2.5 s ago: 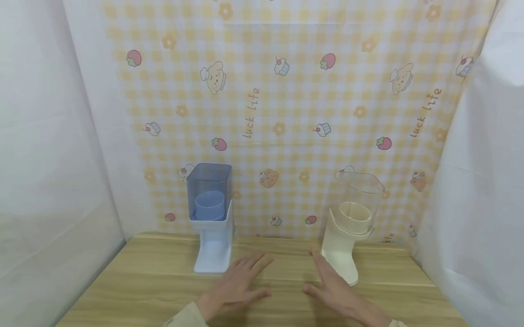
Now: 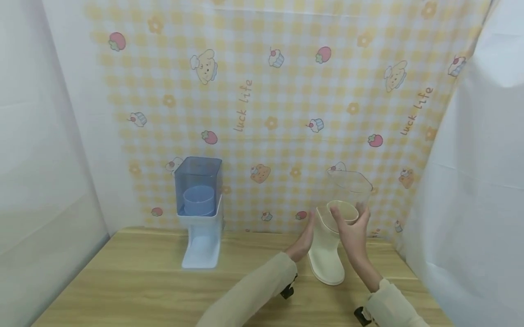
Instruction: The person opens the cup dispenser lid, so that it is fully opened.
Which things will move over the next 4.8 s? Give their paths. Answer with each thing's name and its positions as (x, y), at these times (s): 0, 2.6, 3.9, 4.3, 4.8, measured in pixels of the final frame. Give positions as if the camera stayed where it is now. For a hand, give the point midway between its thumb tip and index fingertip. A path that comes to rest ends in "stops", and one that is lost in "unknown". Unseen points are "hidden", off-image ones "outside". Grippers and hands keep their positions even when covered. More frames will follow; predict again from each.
cream cup dispenser stand: (327, 241) (277, 284) stops
clear dispenser lid: (346, 197) (290, 232) (289, 230) stops
left hand: (312, 214) (269, 265) stops

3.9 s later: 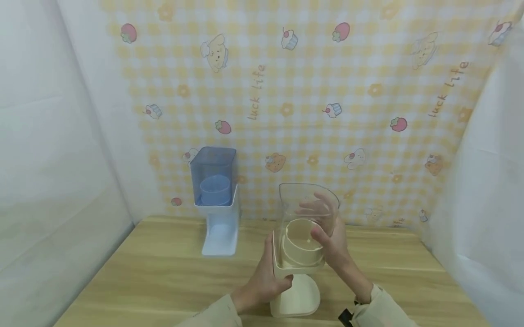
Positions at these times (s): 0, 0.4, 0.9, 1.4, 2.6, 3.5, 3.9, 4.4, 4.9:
clear dispenser lid: (306, 220) (305, 221) (304, 218) (305, 220) (334, 203) (399, 219) (396, 231) (393, 234) (393, 236)
right hand: (309, 208) (311, 210) (309, 210) (311, 211) (352, 194) (409, 217) (404, 227) (400, 233) (425, 223)

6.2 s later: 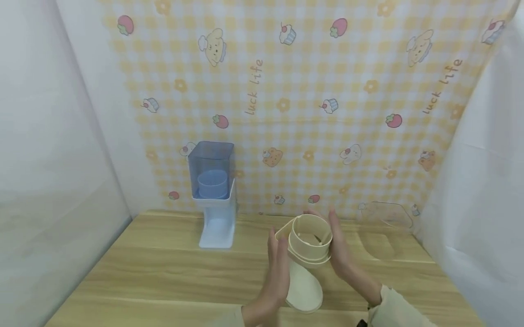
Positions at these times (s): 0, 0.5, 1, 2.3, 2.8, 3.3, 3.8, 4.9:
cream cup dispenser stand: (305, 264) (310, 261) (326, 242) (339, 223) stops
left hand: (273, 232) (286, 214) (311, 200) (317, 189) (286, 219) (244, 241) (186, 220) (190, 179)
right hand: (317, 214) (332, 223) (348, 213) (369, 194) (362, 226) (327, 241) (284, 212) (231, 177)

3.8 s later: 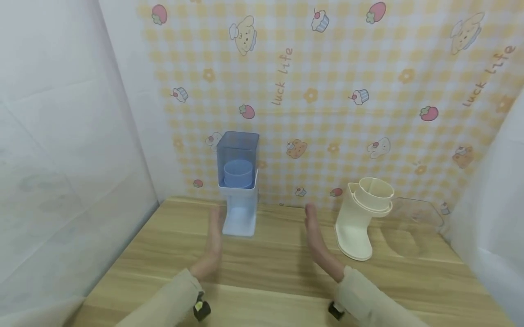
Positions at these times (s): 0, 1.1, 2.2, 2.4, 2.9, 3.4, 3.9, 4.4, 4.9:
light blue cup dispenser stand: (239, 200) (238, 201) (254, 219) (257, 223) (272, 249) (271, 251) (278, 257) (275, 265) (270, 267)
translucent blue square lid: (238, 159) (237, 160) (252, 173) (256, 177) (273, 197) (274, 198) (282, 203) (274, 212) (271, 215)
left hand: (213, 207) (216, 168) (222, 191) (226, 195) (238, 216) (234, 215) (261, 233) (262, 249) (260, 243)
right hand: (308, 204) (256, 167) (270, 181) (274, 188) (289, 205) (309, 203) (304, 204) (290, 206) (284, 206)

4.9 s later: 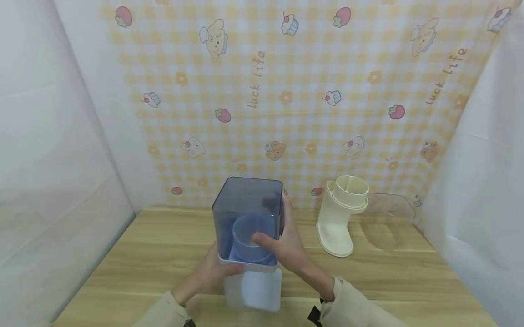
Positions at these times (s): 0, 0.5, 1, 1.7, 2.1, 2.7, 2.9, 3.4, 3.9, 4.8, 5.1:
translucent blue square lid: (249, 219) (251, 216) (253, 216) (252, 215) (253, 216) (252, 216) (253, 217) (261, 213) (278, 177) (275, 203) (274, 203)
right hand: (261, 210) (264, 201) (267, 203) (269, 199) (268, 202) (271, 200) (271, 201) (269, 198) (296, 165) (281, 195) (274, 197)

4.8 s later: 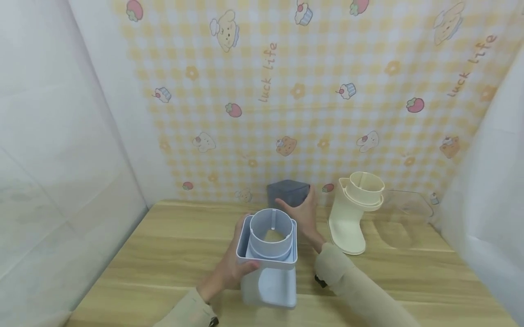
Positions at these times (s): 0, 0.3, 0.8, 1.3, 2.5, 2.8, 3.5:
light blue cup dispenser stand: (268, 265) (268, 265) (268, 265) (268, 264) (266, 264) (259, 263) (240, 252)
translucent blue square lid: (287, 199) (285, 199) (287, 203) (289, 203) (296, 207) stops
right hand: (291, 191) (285, 194) (292, 206) (295, 209) (269, 195) (269, 201) (259, 210)

